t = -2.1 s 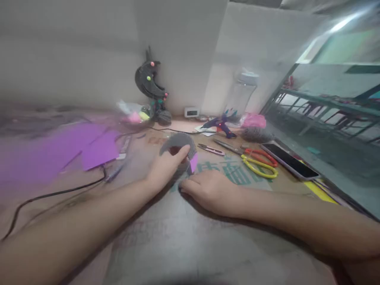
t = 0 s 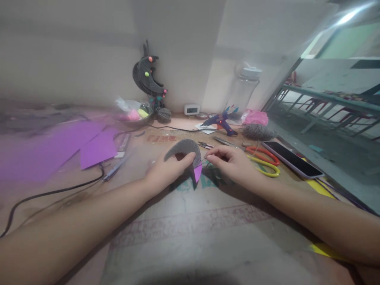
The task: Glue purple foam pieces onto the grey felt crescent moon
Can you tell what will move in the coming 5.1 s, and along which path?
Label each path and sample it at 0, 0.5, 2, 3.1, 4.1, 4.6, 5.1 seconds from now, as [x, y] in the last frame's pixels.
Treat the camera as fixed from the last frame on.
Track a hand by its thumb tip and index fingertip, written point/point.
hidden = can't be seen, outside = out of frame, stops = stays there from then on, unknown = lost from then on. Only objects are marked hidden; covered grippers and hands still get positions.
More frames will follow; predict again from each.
grey crescent moon with purple tip: [188, 147] [185, 144] [189, 148] [191, 146] [185, 140] stops
left hand: [192, 153]/[194, 157] [190, 149]/[186, 163] [196, 155]/[193, 162] [197, 152]/[195, 161] [189, 145]/[186, 158] [191, 146]/[185, 163] [192, 147]/[186, 162]
right hand: [207, 157]/[205, 161] [205, 161]/[206, 165] [205, 160]/[204, 165] [201, 166]/[205, 173] [215, 146]/[214, 148] [213, 158]/[206, 159] [207, 164]/[199, 166]

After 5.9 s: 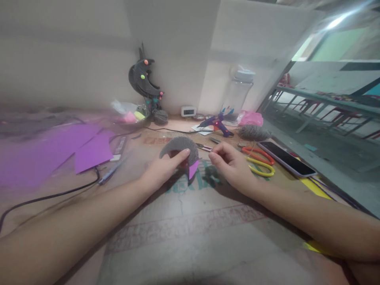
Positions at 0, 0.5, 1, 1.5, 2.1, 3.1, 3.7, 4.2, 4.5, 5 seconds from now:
left hand: [189, 149]/[185, 161] [191, 151]/[190, 154] unknown
right hand: [210, 155]/[213, 158] [199, 165]/[197, 163] [198, 168]/[199, 165] [199, 172]/[200, 166] [200, 169]/[204, 167] [196, 167]/[200, 171] [205, 166]/[206, 172] [214, 148]/[207, 148] [229, 131]/[223, 132] [223, 127]/[223, 121]

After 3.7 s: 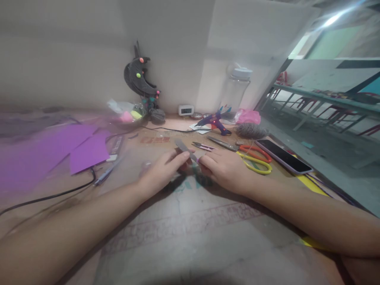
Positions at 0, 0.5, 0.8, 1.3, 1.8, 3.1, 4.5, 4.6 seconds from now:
grey crescent moon with purple tip: [184, 149] [176, 139] [176, 139] [176, 138] [175, 138] stops
blue hot glue gun: [213, 121] [213, 121] [213, 121] [214, 120] [220, 117] [222, 158] stops
left hand: [188, 152]/[194, 153] [187, 147]/[184, 149] [188, 147]/[183, 148] [186, 146]/[182, 149] [185, 145]/[181, 152] stops
right hand: [202, 165]/[203, 171] [211, 147]/[204, 147] [226, 129]/[220, 131] [220, 125]/[220, 119] [218, 125]/[220, 126] [214, 165]/[221, 166] stops

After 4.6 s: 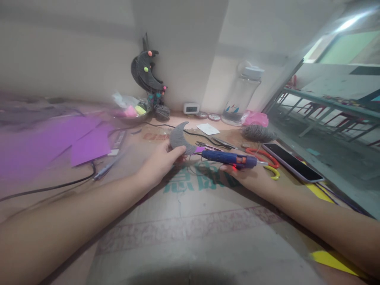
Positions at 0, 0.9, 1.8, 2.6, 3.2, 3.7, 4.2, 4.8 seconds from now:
blue hot glue gun: [229, 159] [230, 154] [242, 123] [206, 108] [216, 117] stops
left hand: [186, 147]/[184, 151] [187, 148]/[185, 148] [189, 148]/[185, 149] [192, 149]/[186, 152] [192, 149]/[186, 151] [193, 149]/[188, 139] [195, 158]/[193, 154] [192, 153]/[194, 150]
right hand: [218, 164]/[226, 166] [219, 161]/[226, 162] [231, 131]/[228, 131] [203, 115]/[204, 114] [215, 126]/[220, 124] [197, 184]/[200, 175] [212, 165]/[205, 167] [199, 169]/[194, 163]

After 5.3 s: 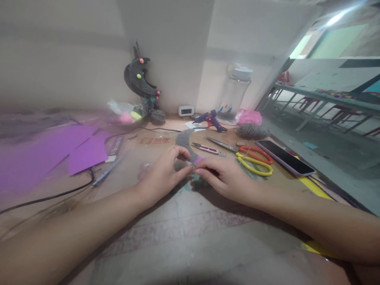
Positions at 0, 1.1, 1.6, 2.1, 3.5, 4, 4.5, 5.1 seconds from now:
grey crescent moon with purple tip: [183, 143] [184, 142] [187, 156] [187, 151] [186, 148] [182, 147] [180, 148] [186, 154]
left hand: [190, 165]/[189, 159] [183, 152]/[184, 152] [192, 160]/[191, 156] [194, 164]/[189, 155] [193, 161]/[190, 149] [191, 154]/[190, 152] [193, 156]/[192, 152] [191, 155]/[189, 143]
right hand: [197, 171]/[194, 176] [204, 161]/[204, 167] [204, 159]/[206, 165] [204, 156]/[206, 163] [205, 158]/[209, 165] [204, 162]/[206, 168] [209, 154]/[208, 151] [202, 166]/[194, 156]

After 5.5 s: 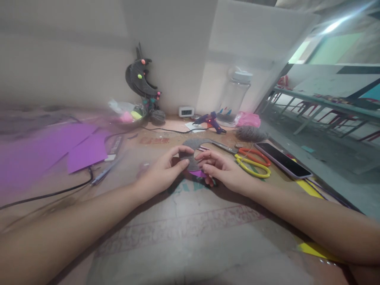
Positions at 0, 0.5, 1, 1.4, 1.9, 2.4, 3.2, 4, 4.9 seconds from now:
grey crescent moon with purple tip: [189, 156] [191, 158] [190, 159] [191, 159] [190, 159] [191, 160] [192, 148] [176, 160] [186, 146]
left hand: [190, 161]/[192, 153] [197, 170]/[197, 154] [193, 173]/[197, 155] [195, 172]/[196, 155] [194, 172]/[195, 155] [197, 176]/[198, 155] [194, 163]/[194, 163] [193, 170]/[195, 163] [196, 166]/[188, 176]
right hand: [200, 167]/[197, 161] [198, 169]/[200, 173] [199, 170]/[196, 167] [199, 171]/[202, 173] [201, 166]/[205, 171] [196, 171]/[199, 175] [199, 167]/[201, 170] [201, 162]/[209, 175] [196, 170]/[203, 179]

